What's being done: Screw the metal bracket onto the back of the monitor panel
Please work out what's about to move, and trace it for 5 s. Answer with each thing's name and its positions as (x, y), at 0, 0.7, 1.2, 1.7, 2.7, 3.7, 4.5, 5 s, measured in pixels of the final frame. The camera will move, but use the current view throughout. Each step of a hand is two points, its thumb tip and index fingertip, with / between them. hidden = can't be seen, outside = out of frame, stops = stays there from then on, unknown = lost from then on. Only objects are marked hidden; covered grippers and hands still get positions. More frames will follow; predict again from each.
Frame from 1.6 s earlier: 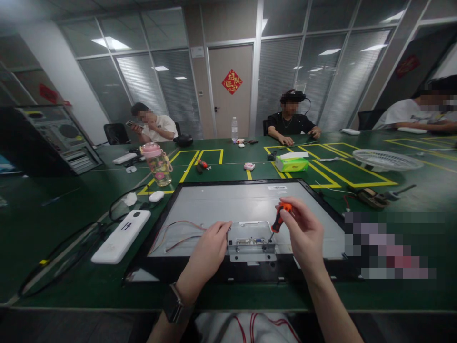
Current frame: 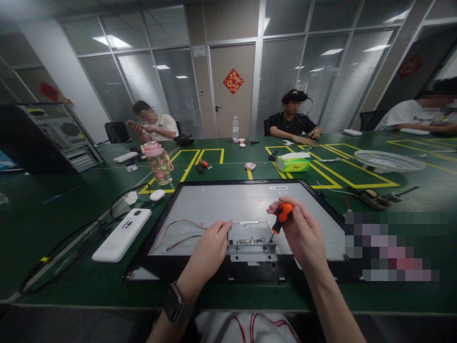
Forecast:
right hand: (294, 207)/(280, 202) (285, 211)/(283, 202) (291, 211)/(285, 198) (286, 213)/(284, 204) (292, 214)/(286, 211) (281, 214)/(281, 205) (286, 221)/(281, 210) (285, 220)/(285, 207)

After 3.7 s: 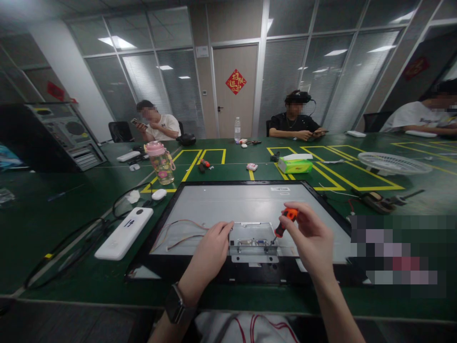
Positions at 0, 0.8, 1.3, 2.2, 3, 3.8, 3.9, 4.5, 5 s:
right hand: (283, 215)/(283, 207) (288, 222)/(283, 212) (287, 221)/(288, 208) (289, 219)/(291, 214) (300, 216)/(293, 205) (298, 218)/(291, 207) (300, 217)/(291, 205) (300, 217)/(293, 203) (301, 218)/(295, 203)

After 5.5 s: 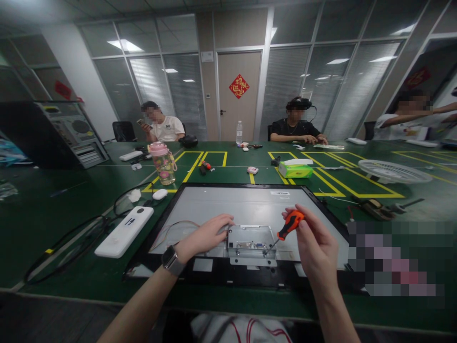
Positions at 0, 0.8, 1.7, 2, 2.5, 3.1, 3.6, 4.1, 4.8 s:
right hand: (299, 222)/(295, 207) (298, 221)/(293, 215) (291, 214)/(286, 204) (289, 219)/(289, 214) (295, 222)/(292, 220) (295, 218)/(289, 210) (286, 221)/(286, 211) (290, 221)/(289, 212) (297, 220)/(293, 208)

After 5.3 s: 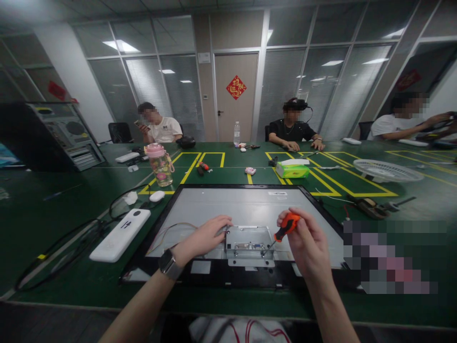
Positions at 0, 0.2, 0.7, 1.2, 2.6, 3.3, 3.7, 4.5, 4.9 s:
right hand: (298, 220)/(291, 212) (296, 222)/(292, 220) (293, 223)/(287, 214) (294, 220)/(286, 207) (293, 220)/(285, 211) (293, 222)/(289, 215) (291, 226)/(287, 218) (295, 222)/(284, 210) (285, 227)/(288, 217)

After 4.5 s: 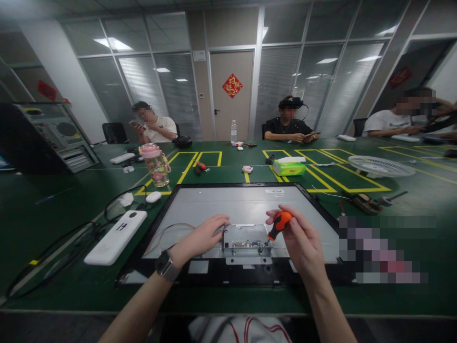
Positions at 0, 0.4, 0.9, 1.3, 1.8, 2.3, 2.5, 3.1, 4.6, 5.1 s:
orange and black screwdriver: (276, 228) (278, 229) (277, 227) (283, 229) (281, 228) (280, 230) (280, 228) (280, 227) (277, 225) (281, 216)
right hand: (291, 220)/(280, 208) (281, 224)/(284, 215) (289, 219)/(282, 210) (287, 217)/(293, 212) (296, 214)/(289, 210) (292, 219)/(287, 214) (293, 219)/(286, 208) (283, 219)/(283, 207) (280, 222)/(278, 202) (283, 204)/(292, 191)

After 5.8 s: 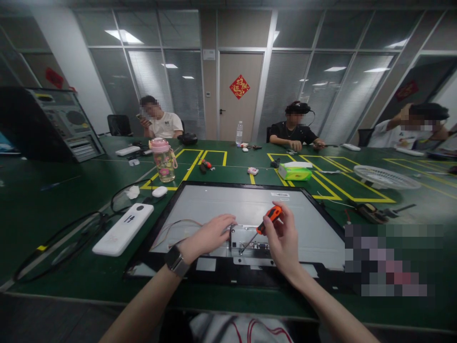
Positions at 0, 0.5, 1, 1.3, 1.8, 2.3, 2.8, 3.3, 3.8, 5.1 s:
orange and black screwdriver: (263, 226) (246, 228) (253, 224) (255, 221) (255, 223) (258, 221) (259, 226) stops
right hand: (265, 217)/(270, 204) (248, 226)/(239, 210) (255, 218)/(250, 202) (264, 211)/(252, 200) (262, 214)/(251, 203) (268, 208)/(255, 199) (266, 213)/(256, 204) stops

